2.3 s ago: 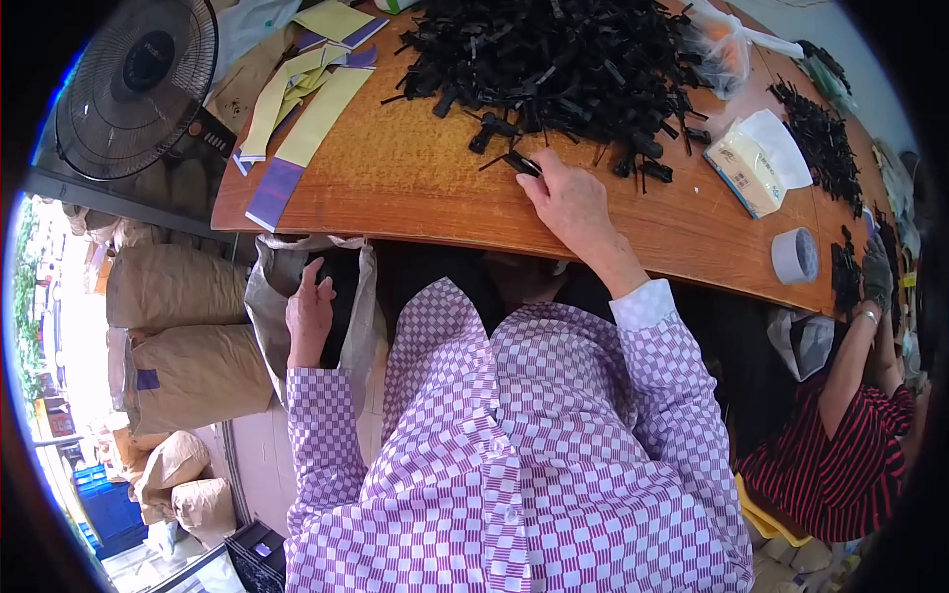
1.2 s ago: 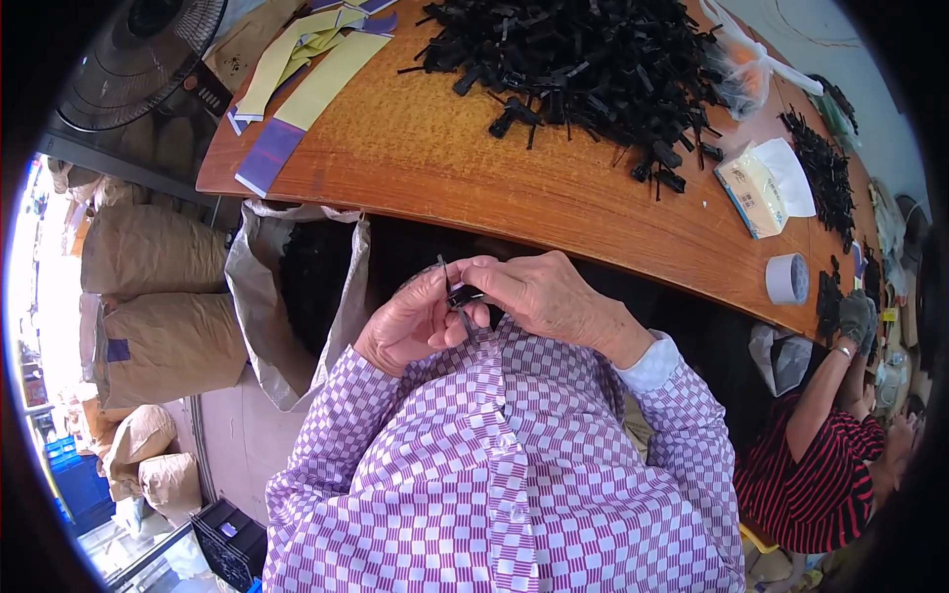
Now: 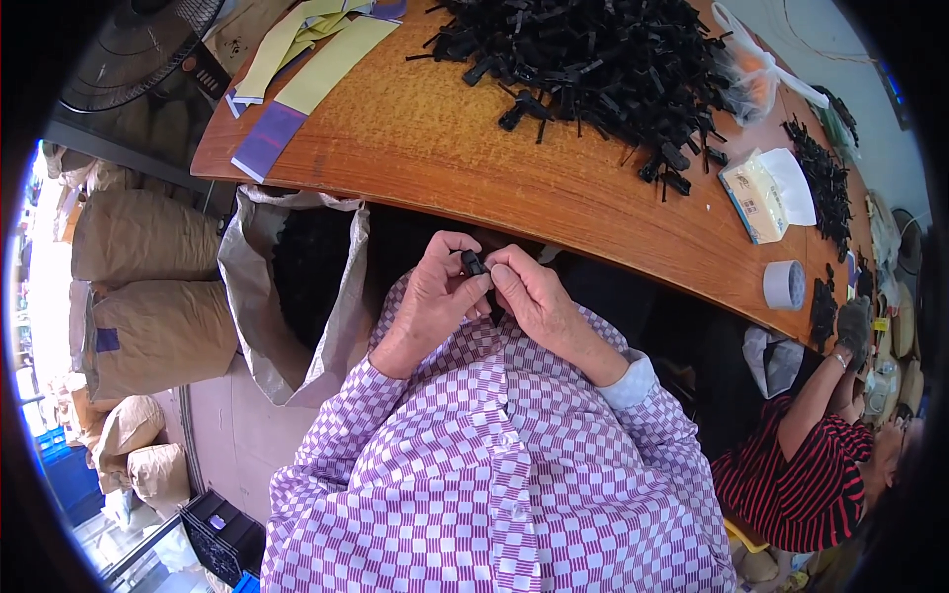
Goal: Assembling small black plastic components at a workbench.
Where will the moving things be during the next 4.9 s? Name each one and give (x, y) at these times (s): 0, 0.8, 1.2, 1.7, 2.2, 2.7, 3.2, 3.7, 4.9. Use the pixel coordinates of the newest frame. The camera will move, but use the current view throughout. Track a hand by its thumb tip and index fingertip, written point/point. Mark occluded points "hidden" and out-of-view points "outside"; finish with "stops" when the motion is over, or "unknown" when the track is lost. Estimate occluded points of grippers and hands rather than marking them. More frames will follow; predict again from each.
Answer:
small metal blade tool: (486, 268) (480, 266) (477, 268) (477, 267) (487, 258) (481, 259) (479, 245) (526, 241) (478, 244)
small black plastic component: (473, 264) (470, 265) (468, 265) (468, 263) (473, 256) (472, 258) (464, 246) (472, 247) (473, 239)
left hand: (487, 278)/(479, 248) (477, 278)/(472, 254) (478, 281)/(473, 254) (476, 279)/(470, 253) (484, 271)/(475, 245) (477, 269)/(474, 245) (479, 253)/(469, 236) (466, 243)/(476, 216) (469, 253)/(474, 220)
right hand: (496, 271)/(491, 269) (487, 271)/(484, 273) (485, 272)/(481, 273) (483, 272)/(481, 272) (490, 263)/(484, 266) (483, 265)/(479, 261) (490, 252)/(487, 249) (510, 250)/(501, 248) (489, 245)/(467, 237)

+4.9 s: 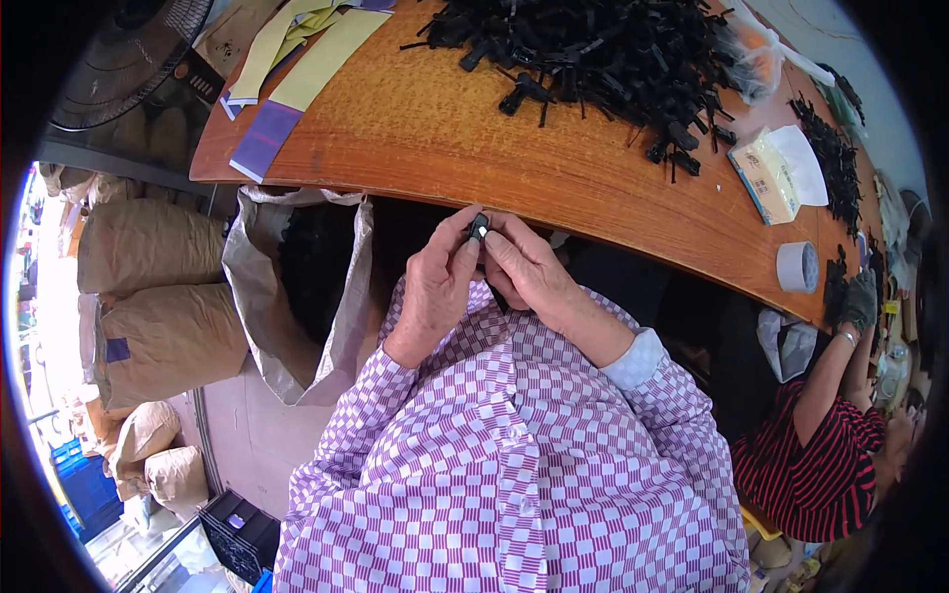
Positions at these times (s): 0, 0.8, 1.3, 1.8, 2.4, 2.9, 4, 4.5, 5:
small metal blade tool: (482, 233) hidden hidden (575, 55) (525, 204) (499, 228) (481, 238) (510, 222) (511, 227)
small black plastic component: (477, 227) (439, 223) (299, 241) hidden hidden hidden hidden hidden hidden
small black plastic component: (513, 101) (513, 101) hidden hidden (508, 237) (485, 240) (472, 241) (457, 225) (481, 256)
left hand: (473, 241)/(478, 208) (423, 237)/(424, 204) (301, 246)/(297, 221) (390, 208)/(363, 150) (508, 279)/(512, 192) (495, 263)/(490, 216) (479, 251)/(474, 227) (457, 223)/(461, 193) (488, 252)/(503, 226)
right hand: (493, 233)/(471, 226) (465, 214)/(454, 202) (527, 104)/(506, 85) (555, 68)/(550, 72) (507, 234)/(505, 234) (499, 238)/(485, 244) (483, 242)/(483, 245) (495, 235)/(488, 236) (498, 241)/(485, 234)

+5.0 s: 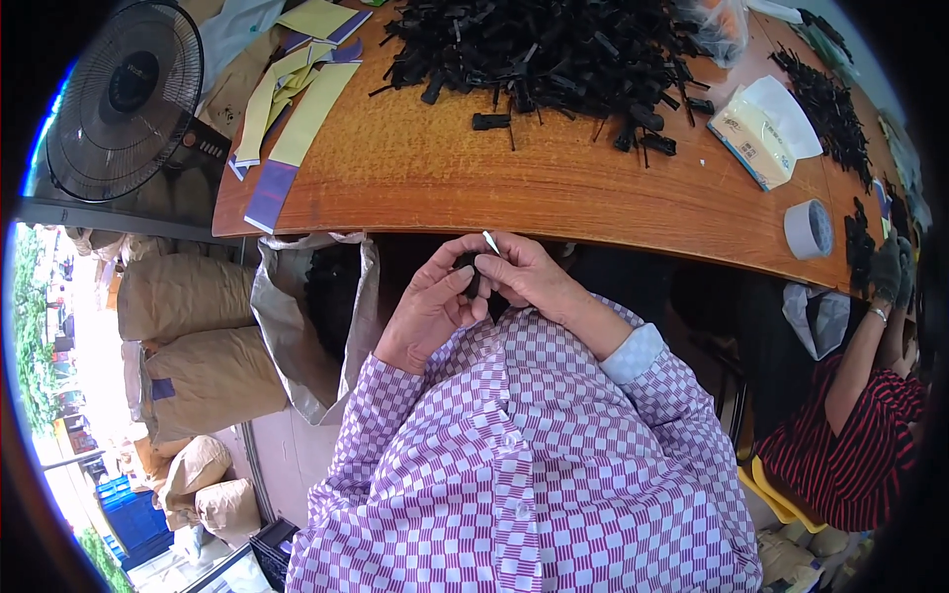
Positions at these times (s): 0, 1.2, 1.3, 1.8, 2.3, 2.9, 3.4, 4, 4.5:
small metal blade tool: (491, 243) (474, 250) stops
small black plastic component: (470, 274) (464, 251) stops
left hand: (468, 269)/(483, 243) (464, 267)/(463, 239) (466, 266)/(466, 238) stops

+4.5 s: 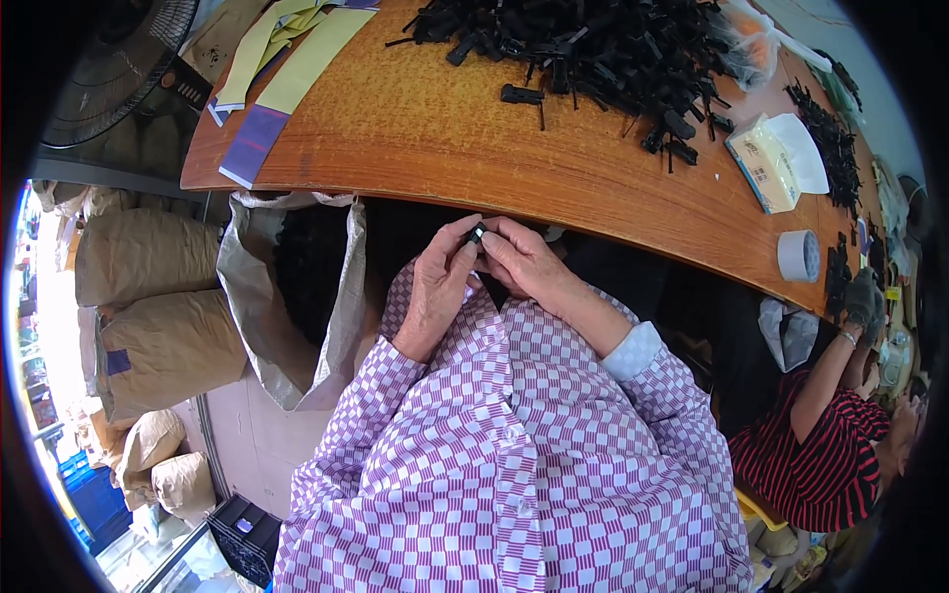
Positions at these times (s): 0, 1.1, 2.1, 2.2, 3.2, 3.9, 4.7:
small black plastic component: (474, 234) (477, 234) (478, 234) (478, 234) (481, 223) (481, 223) (374, 213)
right hand: (486, 235)/(471, 236) (487, 234)/(473, 236) (487, 234)/(473, 236) (487, 235)/(473, 237) (494, 233)/(472, 227) (492, 231)/(471, 225) (501, 177)/(506, 147)

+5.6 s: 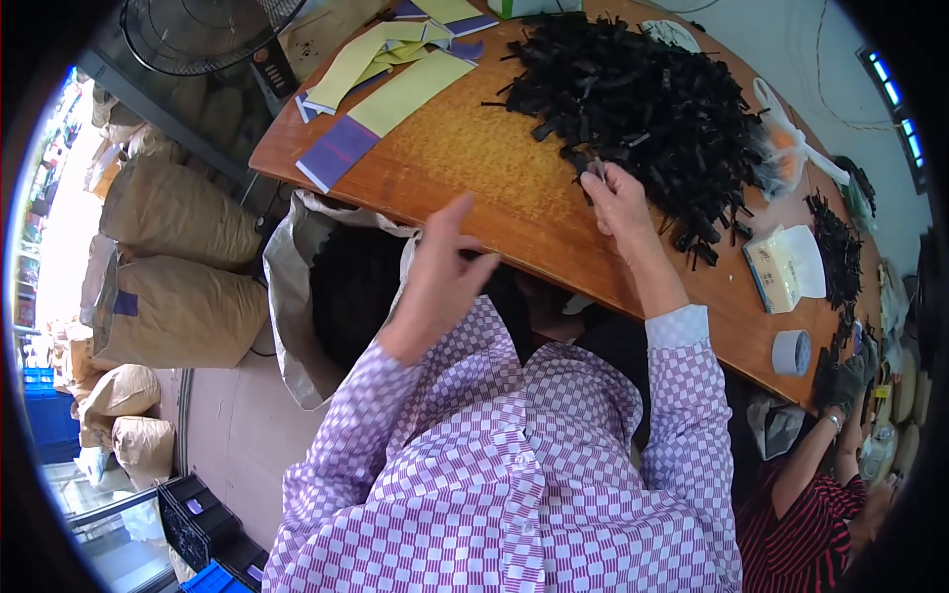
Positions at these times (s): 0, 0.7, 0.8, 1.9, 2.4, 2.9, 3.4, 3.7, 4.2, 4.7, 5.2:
small metal blade tool: (599, 169) (587, 217) (586, 218) (559, 239) (603, 234) (584, 243) (540, 247) (510, 230) (630, 219) (715, 216) (648, 188)
small black plastic component: (578, 163) (574, 218) (572, 218) (553, 219) (562, 242) (558, 251) (531, 241) (496, 228) hidden hidden hidden
small black plastic component: (704, 254) (704, 254) (704, 254) (704, 254) (704, 254) (704, 254) (704, 254) (704, 254) (707, 246) (638, 228) (598, 235)
left hand: (492, 262)/(469, 200) (570, 239)/(578, 202) (568, 239)/(578, 204) (549, 231)/(554, 201) (553, 238)/(560, 214) (562, 270)/(572, 232) (537, 259)/(541, 235) (504, 244)/(503, 221) (335, 245)/(329, 215) (466, 238)/(469, 213) (555, 222)/(560, 209)
right hand: (584, 174)/(584, 175) (594, 225)/(574, 221) (593, 226)/(573, 220) (571, 239)/(562, 232) (588, 240)/(579, 237) (567, 248)/(562, 256) (546, 252)/(545, 260) (519, 238)/(515, 244) (699, 252)/(712, 243) (708, 221)/(703, 215) (642, 198)/(636, 189)

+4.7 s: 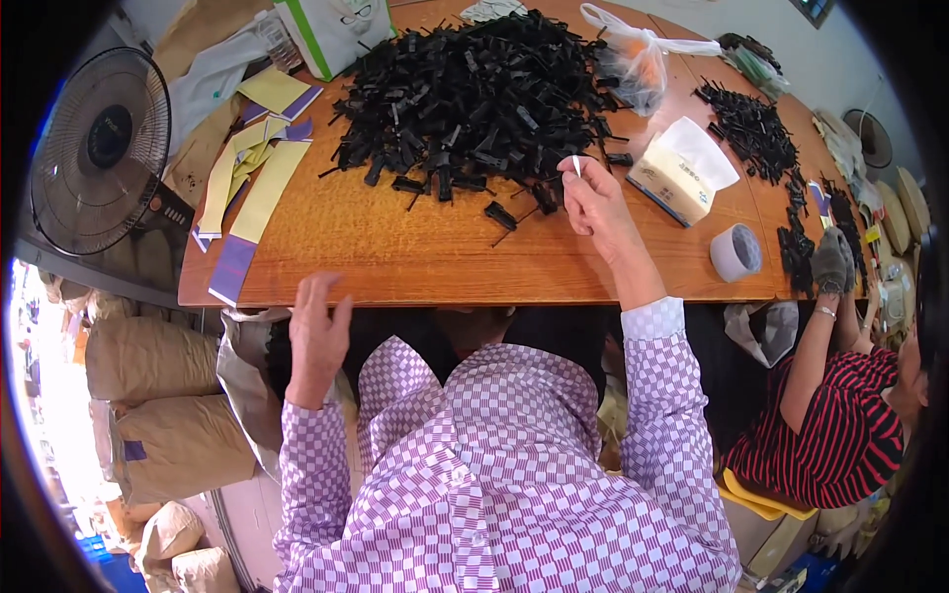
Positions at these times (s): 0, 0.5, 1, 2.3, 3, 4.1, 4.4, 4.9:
small metal blade tool: (577, 166) (478, 179) (444, 280) hidden (450, 268) (426, 292) (417, 286) hidden
small black plastic component: (501, 216) (465, 242) (429, 267) (434, 281) (436, 296) (430, 289) (420, 287) hidden
left hand: (345, 298)/(339, 276) (398, 255)/(410, 237) (396, 269)/(416, 249) (434, 289)/(427, 269) (419, 295)/(432, 266) (425, 306)/(424, 269) (417, 301)/(417, 267) (279, 342)/(271, 314)
right hand: (570, 175)/(564, 171) (475, 192)/(469, 185) (444, 292)/(440, 291) (441, 288)/(442, 288) (445, 275)/(437, 277) (432, 291)/(419, 294) (423, 286)/(409, 284) (530, 226)/(531, 209)

